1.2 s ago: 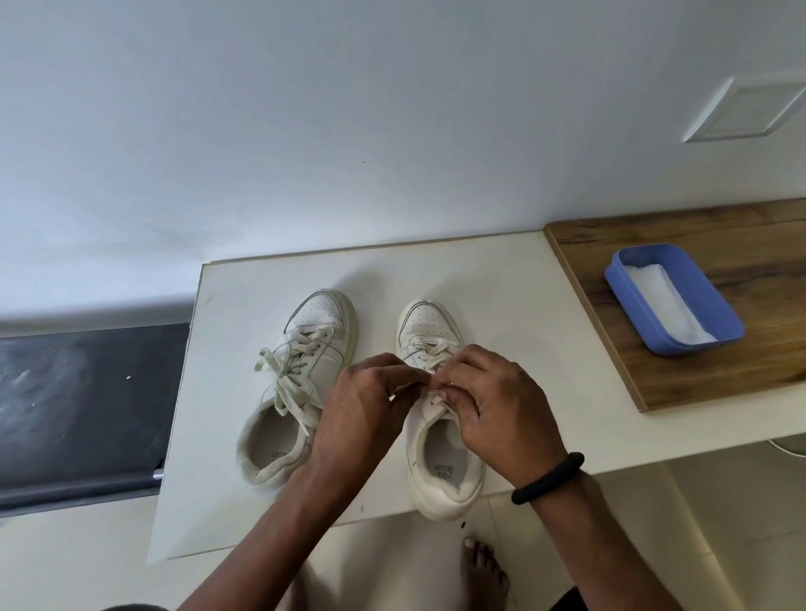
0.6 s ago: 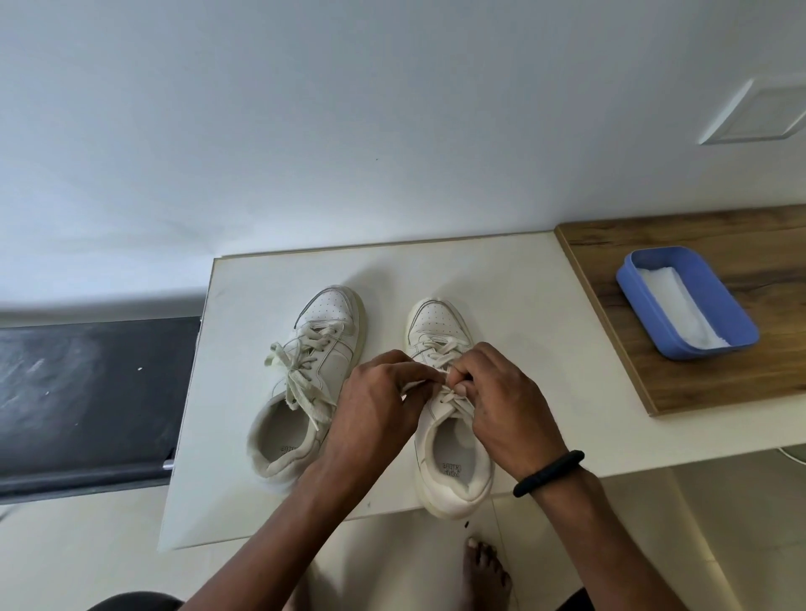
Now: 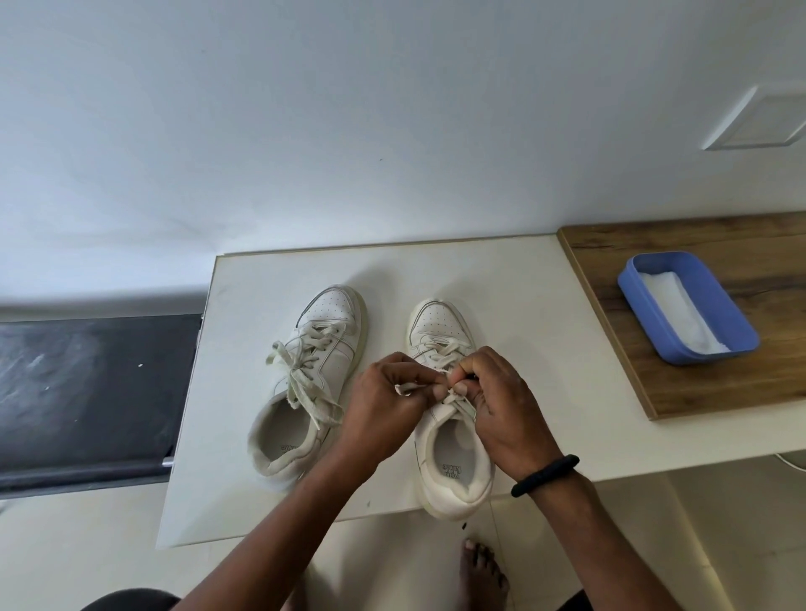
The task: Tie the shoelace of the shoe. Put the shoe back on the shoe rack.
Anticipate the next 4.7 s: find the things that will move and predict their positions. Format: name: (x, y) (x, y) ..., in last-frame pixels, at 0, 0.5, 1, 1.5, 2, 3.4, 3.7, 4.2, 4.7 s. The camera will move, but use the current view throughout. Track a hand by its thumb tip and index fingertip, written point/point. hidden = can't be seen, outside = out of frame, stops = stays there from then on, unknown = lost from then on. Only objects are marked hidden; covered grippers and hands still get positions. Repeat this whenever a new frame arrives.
left hand: (441, 389)/(448, 381) (431, 386)/(445, 382) (435, 383)/(442, 383) (438, 388)/(445, 387) (431, 386)/(439, 380) (420, 397)/(414, 404) (397, 374)/(406, 360) (424, 399)/(430, 391) (329, 487)/(296, 450)
right hand: (463, 381)/(454, 386) (454, 380)/(457, 378) (471, 376)/(473, 370) (461, 395)/(460, 392) (468, 396)/(477, 398) (480, 400)/(470, 387) (521, 377)/(509, 346) (481, 406)/(474, 400) (411, 552)/(438, 448)

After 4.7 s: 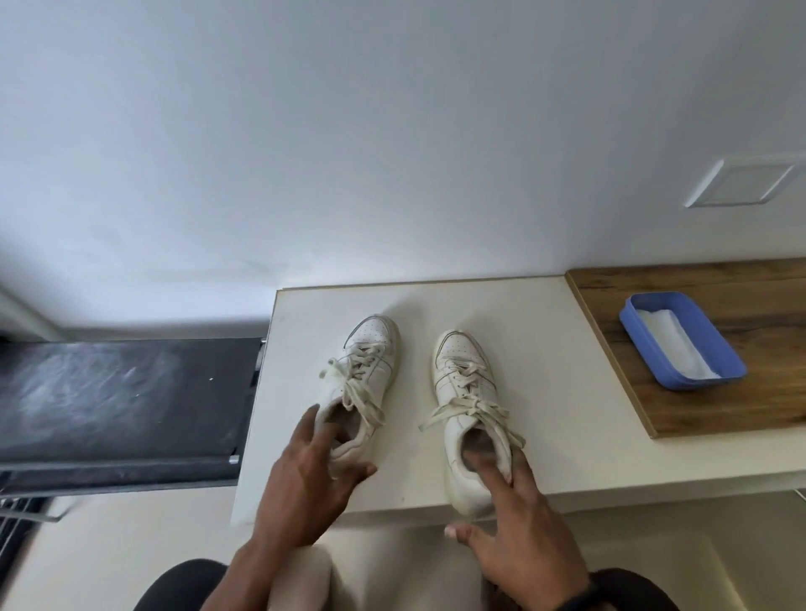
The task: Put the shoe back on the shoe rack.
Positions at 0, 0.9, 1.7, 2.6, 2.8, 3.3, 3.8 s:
white lace-up sneaker: (470, 416) (428, 365) (157, 95) outside (33, 338) (102, 382) (84, 374)
white lace-up sneaker: (358, 392) (359, 370) outside outside outside (21, 398) (1, 388)
left hand: (375, 473)/(349, 443) (392, 436)/(364, 444) outside outside outside outside outside
right hand: (442, 526)/(463, 444) (419, 448)/(442, 432) (102, 243)/(147, 175) outside outside (22, 472)/(37, 465) outside/(52, 423)

